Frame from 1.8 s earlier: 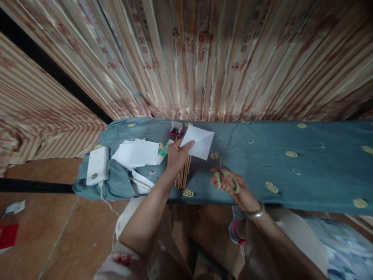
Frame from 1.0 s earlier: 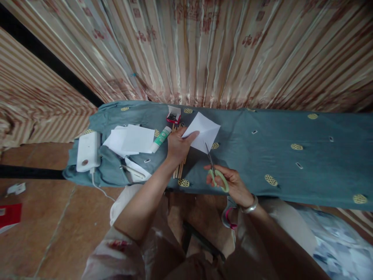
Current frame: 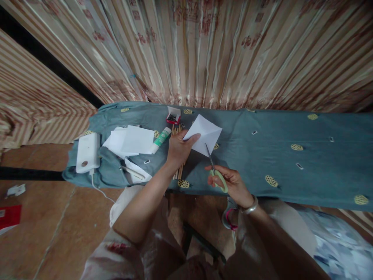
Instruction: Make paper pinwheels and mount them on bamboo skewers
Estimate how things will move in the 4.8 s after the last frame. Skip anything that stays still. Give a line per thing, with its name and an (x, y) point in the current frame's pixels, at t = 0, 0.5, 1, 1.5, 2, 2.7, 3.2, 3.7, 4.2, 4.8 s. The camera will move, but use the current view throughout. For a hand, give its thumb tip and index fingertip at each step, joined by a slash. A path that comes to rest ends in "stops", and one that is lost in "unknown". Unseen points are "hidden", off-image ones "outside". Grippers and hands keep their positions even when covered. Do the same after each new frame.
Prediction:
creased white paper square: (203, 135) (203, 135) (205, 137) (207, 138) (206, 138) (205, 138) (203, 139) (219, 166) (221, 149) (217, 147)
green-handled scissors: (213, 169) (213, 168) (214, 167) (214, 167) (214, 167) (214, 169) (242, 171) (240, 153) (247, 146) (240, 149)
left hand: (199, 135)/(197, 137) (200, 136)/(198, 139) (202, 138)/(200, 140) (203, 139)/(201, 139) (203, 139)/(201, 139) (202, 138)/(200, 139) (202, 139)/(199, 138) (217, 163)/(214, 159) (222, 159)/(216, 149) (215, 150)/(212, 149)
right hand: (211, 177)/(206, 171) (211, 177)/(206, 171) (212, 176)/(206, 171) (211, 176)/(205, 171) (211, 176)/(206, 171) (211, 177)/(206, 173) (243, 174)/(230, 168) (227, 165)/(231, 155) (231, 151)/(238, 147) (224, 153)/(231, 150)

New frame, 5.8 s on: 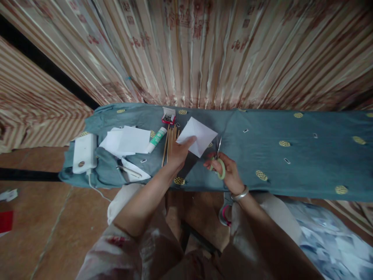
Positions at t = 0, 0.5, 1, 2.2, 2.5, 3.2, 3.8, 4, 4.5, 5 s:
green-handled scissors: (217, 157) (205, 168) (205, 167) (206, 167) (205, 168) (205, 165) stops
left hand: (198, 137)/(193, 135) (195, 133)/(192, 133) (198, 136)/(194, 134) (199, 136)/(195, 136) (198, 139)/(196, 136) (198, 143)/(195, 144) (198, 144)/(196, 147) stops
right hand: (209, 162)/(209, 159) (199, 177)/(199, 174) (198, 176)/(199, 174) (198, 175)/(201, 173) (198, 175)/(200, 171) (198, 173)/(200, 170) stops

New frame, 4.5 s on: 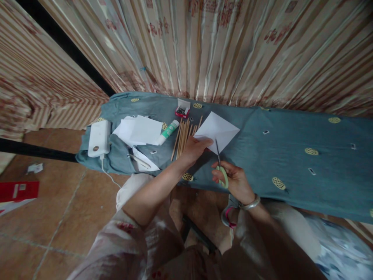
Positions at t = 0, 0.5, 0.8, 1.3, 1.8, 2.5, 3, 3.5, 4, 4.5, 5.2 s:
creased white paper square: (216, 131) (216, 132) (217, 133) (216, 132) (213, 128) (223, 144) (228, 157) (231, 159) (228, 154) (235, 142) (205, 123)
green-handled scissors: (220, 164) (220, 164) (220, 164) (220, 164) (220, 167) (255, 149) (251, 146) (254, 148) (253, 148) (262, 142) (216, 164)
left hand: (213, 141)/(210, 143) (214, 141)/(210, 144) (214, 142)/(210, 145) (214, 142)/(210, 145) (211, 138)/(207, 139) (217, 148)/(217, 144) (222, 158)/(221, 156) unknown
right hand: (212, 171)/(213, 169) (212, 171)/(213, 169) (212, 170)/(213, 168) (212, 171)/(214, 169) (212, 174)/(213, 171) (243, 153)/(240, 150) (232, 152)/(241, 147) (235, 155)/(243, 149) (236, 152)/(243, 149) (243, 145)/(250, 143) (213, 169)/(208, 167)

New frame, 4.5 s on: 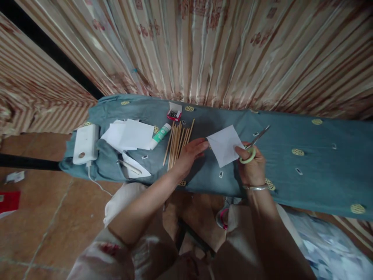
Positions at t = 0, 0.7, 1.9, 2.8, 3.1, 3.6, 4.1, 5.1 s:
creased white paper square: (226, 145) (196, 127) (201, 130) (202, 131) (202, 132) (204, 134) (204, 134) (199, 129)
green-handled scissors: (252, 145) (208, 168) (207, 166) (207, 165) (207, 165) (208, 164) (208, 165) (207, 168)
left hand: (208, 142)/(208, 141) (191, 124)/(193, 122) (196, 127)/(197, 126) (197, 129)/(198, 129) (198, 130)/(199, 129) (199, 132)/(200, 131) (199, 132)/(201, 132) (194, 127)/(196, 126)
right hand: (234, 148)/(241, 146) (205, 174)/(200, 171) (200, 173)/(197, 171) (199, 173)/(200, 171) stops

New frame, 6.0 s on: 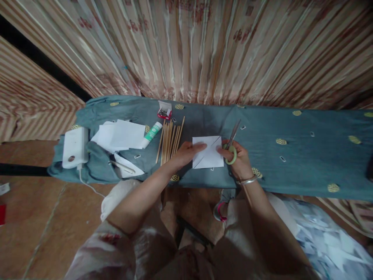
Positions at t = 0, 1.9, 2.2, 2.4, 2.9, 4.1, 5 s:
creased white paper square: (208, 152) (196, 128) (196, 129) (196, 129) (196, 130) (199, 133) (198, 133)
green-handled scissors: (231, 143) (209, 161) stops
left hand: (208, 145)/(206, 148) (197, 134)/(193, 132) (197, 135)/(193, 131) (197, 135)/(193, 132) (197, 136)/(194, 133) (201, 138)/(196, 136) (200, 139)/(196, 136)
right hand: (217, 149)/(221, 145) (203, 169)/(203, 169) stops

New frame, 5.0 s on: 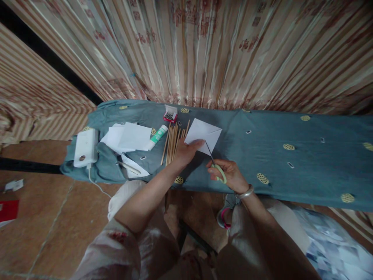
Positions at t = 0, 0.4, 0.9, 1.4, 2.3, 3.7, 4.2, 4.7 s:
creased white paper square: (203, 136) (206, 140) (206, 138) (229, 155) (227, 158) (221, 157) stops
green-handled scissors: (214, 163) (215, 166) (226, 169) (250, 151) (256, 152) stops
green and white glue stick: (157, 136) (157, 136) (157, 136) (157, 136) (157, 136) (158, 135) (202, 158) (225, 148)
left hand: (206, 142)/(202, 139) (207, 143)/(202, 140) (204, 140)/(200, 136) (213, 154)/(211, 149) (208, 164)/(211, 159) (155, 142)/(154, 136) (202, 154)/(204, 162) (207, 151)/(205, 153)
right hand: (205, 172)/(207, 170) (206, 175)/(208, 173) (218, 174)/(221, 168) (246, 158)/(255, 150) (216, 151)/(221, 141) (228, 147)/(228, 139) (211, 155)/(202, 152) (233, 142)/(224, 146)

